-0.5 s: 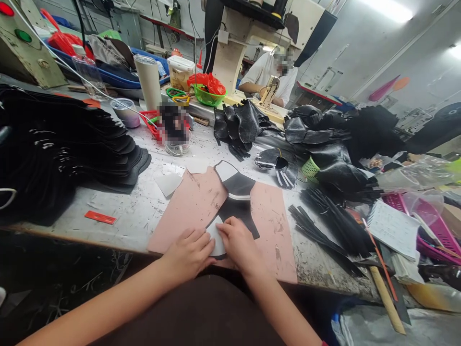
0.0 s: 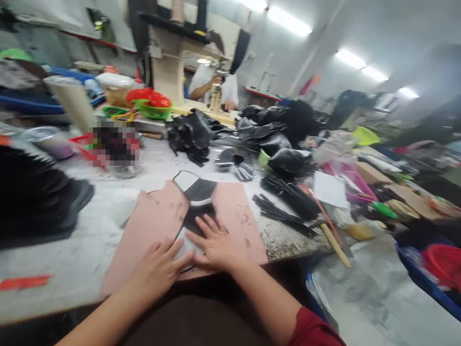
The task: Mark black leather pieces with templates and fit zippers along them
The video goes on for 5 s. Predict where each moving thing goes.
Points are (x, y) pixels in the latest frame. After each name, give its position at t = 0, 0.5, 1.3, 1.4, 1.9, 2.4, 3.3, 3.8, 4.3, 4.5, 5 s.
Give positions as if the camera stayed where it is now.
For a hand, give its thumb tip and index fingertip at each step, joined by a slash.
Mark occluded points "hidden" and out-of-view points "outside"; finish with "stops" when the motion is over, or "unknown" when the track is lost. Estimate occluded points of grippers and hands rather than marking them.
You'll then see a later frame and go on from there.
black leather piece: (200, 211) (200, 211) (200, 211) (200, 211) (192, 212) (170, 141) (199, 205) (201, 212) (203, 218) (203, 221) (204, 222)
white template patch: (185, 249) (185, 249) (185, 249) (185, 249) (151, 222) hidden hidden hidden hidden hidden hidden
black zipper: hidden (278, 205) (361, 229) (368, 228) (237, 227) (211, 247) (197, 253) (204, 257) (208, 257) stops
left hand: (177, 260)/(191, 254) (213, 208)/(210, 208) (276, 216)/(268, 208) (277, 216)/(267, 208) (198, 186)/(196, 180) (160, 138)/(159, 135) (161, 281)/(170, 270) (176, 284)/(178, 275) (175, 284)/(177, 277) stops
right hand: (191, 260)/(188, 231) (290, 210)/(283, 208) (368, 228)/(369, 227) (380, 229)/(387, 233) (245, 231)/(239, 226) (159, 276)/(153, 245) (197, 222)/(199, 228) (199, 233)/(199, 251) unknown

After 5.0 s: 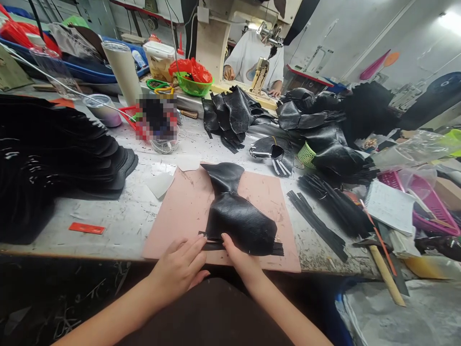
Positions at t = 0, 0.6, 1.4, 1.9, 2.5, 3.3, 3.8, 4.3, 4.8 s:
black zipper: (241, 247) (236, 243) (244, 243) (240, 242) (243, 242) (248, 242) (232, 237) (240, 254) (239, 254)
left hand: (206, 263)/(203, 259) (220, 268)/(213, 248) (225, 270)/(223, 237) (228, 274)/(229, 238) (231, 267)/(232, 239) (243, 272)/(242, 237) (242, 262)/(239, 255) (238, 243)/(236, 239) (238, 244)/(234, 234)
right hand: (223, 235)/(223, 239) (233, 233)/(235, 224) (233, 237)/(233, 234) (249, 239)/(249, 218) (250, 229)/(248, 217) (251, 230)/(248, 217) (254, 227)/(250, 218) (245, 244)/(240, 236) (245, 243)/(239, 239)

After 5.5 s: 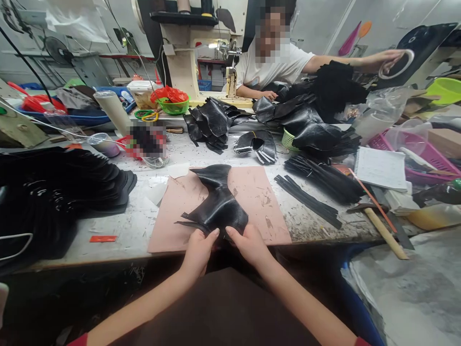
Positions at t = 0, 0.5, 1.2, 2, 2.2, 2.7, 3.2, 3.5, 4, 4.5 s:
left hand: (221, 228)/(218, 227) (225, 228)/(220, 225) (223, 232)/(216, 224) (224, 233)/(218, 224) (224, 233)/(219, 224) (227, 231)/(224, 231) stops
right hand: (226, 227)/(227, 235) (229, 225)/(227, 225) (231, 225)/(236, 234) (228, 229)/(228, 234) (229, 229)/(228, 232) (232, 228)/(239, 235) stops

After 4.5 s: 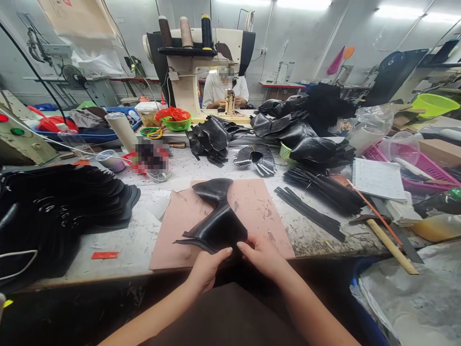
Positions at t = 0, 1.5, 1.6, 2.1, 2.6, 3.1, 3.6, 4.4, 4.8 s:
left hand: (233, 248)/(232, 245) (232, 248)/(230, 236) (232, 248)/(229, 237) (234, 246)/(231, 237) (232, 246)/(227, 233) (227, 247)/(228, 244) (226, 248)/(225, 244) (221, 246)/(221, 247) (226, 255)/(227, 260)
right hand: (239, 243)/(241, 252) (239, 251)/(240, 250) (239, 251)/(240, 252) (241, 245)/(244, 248) (241, 248)/(245, 250) (242, 243)/(242, 248) (231, 248)/(232, 251) (228, 248)/(229, 249) (243, 231)/(246, 229)

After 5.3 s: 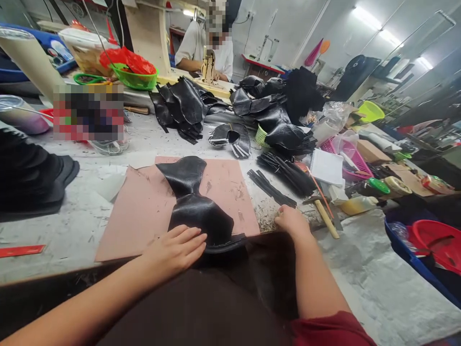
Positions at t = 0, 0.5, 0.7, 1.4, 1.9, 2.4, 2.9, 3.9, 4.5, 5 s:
black leather piece: (193, 204) (198, 192) (197, 191) (197, 190) (198, 191) (197, 190) (197, 193) (185, 225) (176, 225) (172, 226)
black zipper: (215, 249) (222, 226) (222, 226) (223, 225) (223, 224) (223, 224) (225, 225) hidden (106, 217) (90, 181)
thin silver marking pen: hidden (234, 217) (234, 220) (232, 219) (232, 219) (232, 219) (268, 194) hidden hidden hidden
left hand: (195, 245)/(206, 246) (214, 233)/(224, 227) (217, 232)/(224, 226) (218, 231)/(222, 225) (218, 232)/(222, 224) (217, 232)/(222, 224) (213, 238)/(219, 218) (165, 264)/(171, 243) (41, 263)/(28, 256) (74, 194)/(70, 189)
right hand: (281, 218)/(278, 214) (236, 213)/(231, 220) (232, 214)/(229, 223) (230, 215)/(230, 225) (229, 216)/(230, 226) (231, 213)/(230, 222) (264, 201)/(266, 207) unknown

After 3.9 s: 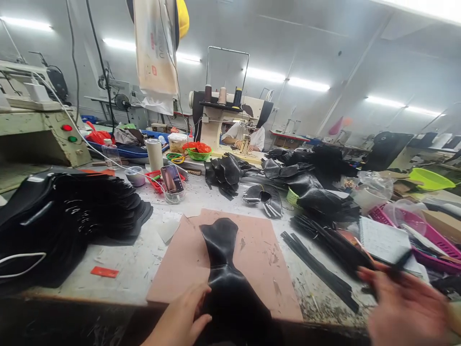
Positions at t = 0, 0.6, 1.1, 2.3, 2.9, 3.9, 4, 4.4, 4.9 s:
black leather piece: (228, 274) (220, 272) (220, 270) (239, 298) (240, 301) (240, 306) (240, 306) (241, 304) (234, 298)
black zipper: hidden (178, 249) (183, 221) (227, 252) (229, 253) (228, 260) stops
left hand: (209, 313)/(215, 291) (148, 273)/(141, 266) (180, 229)/(176, 225) (221, 263)/(225, 253) (223, 266)/(226, 256) (223, 266)/(228, 259) (223, 267)/(228, 258) (227, 268)/(227, 259) (225, 270)/(227, 263)

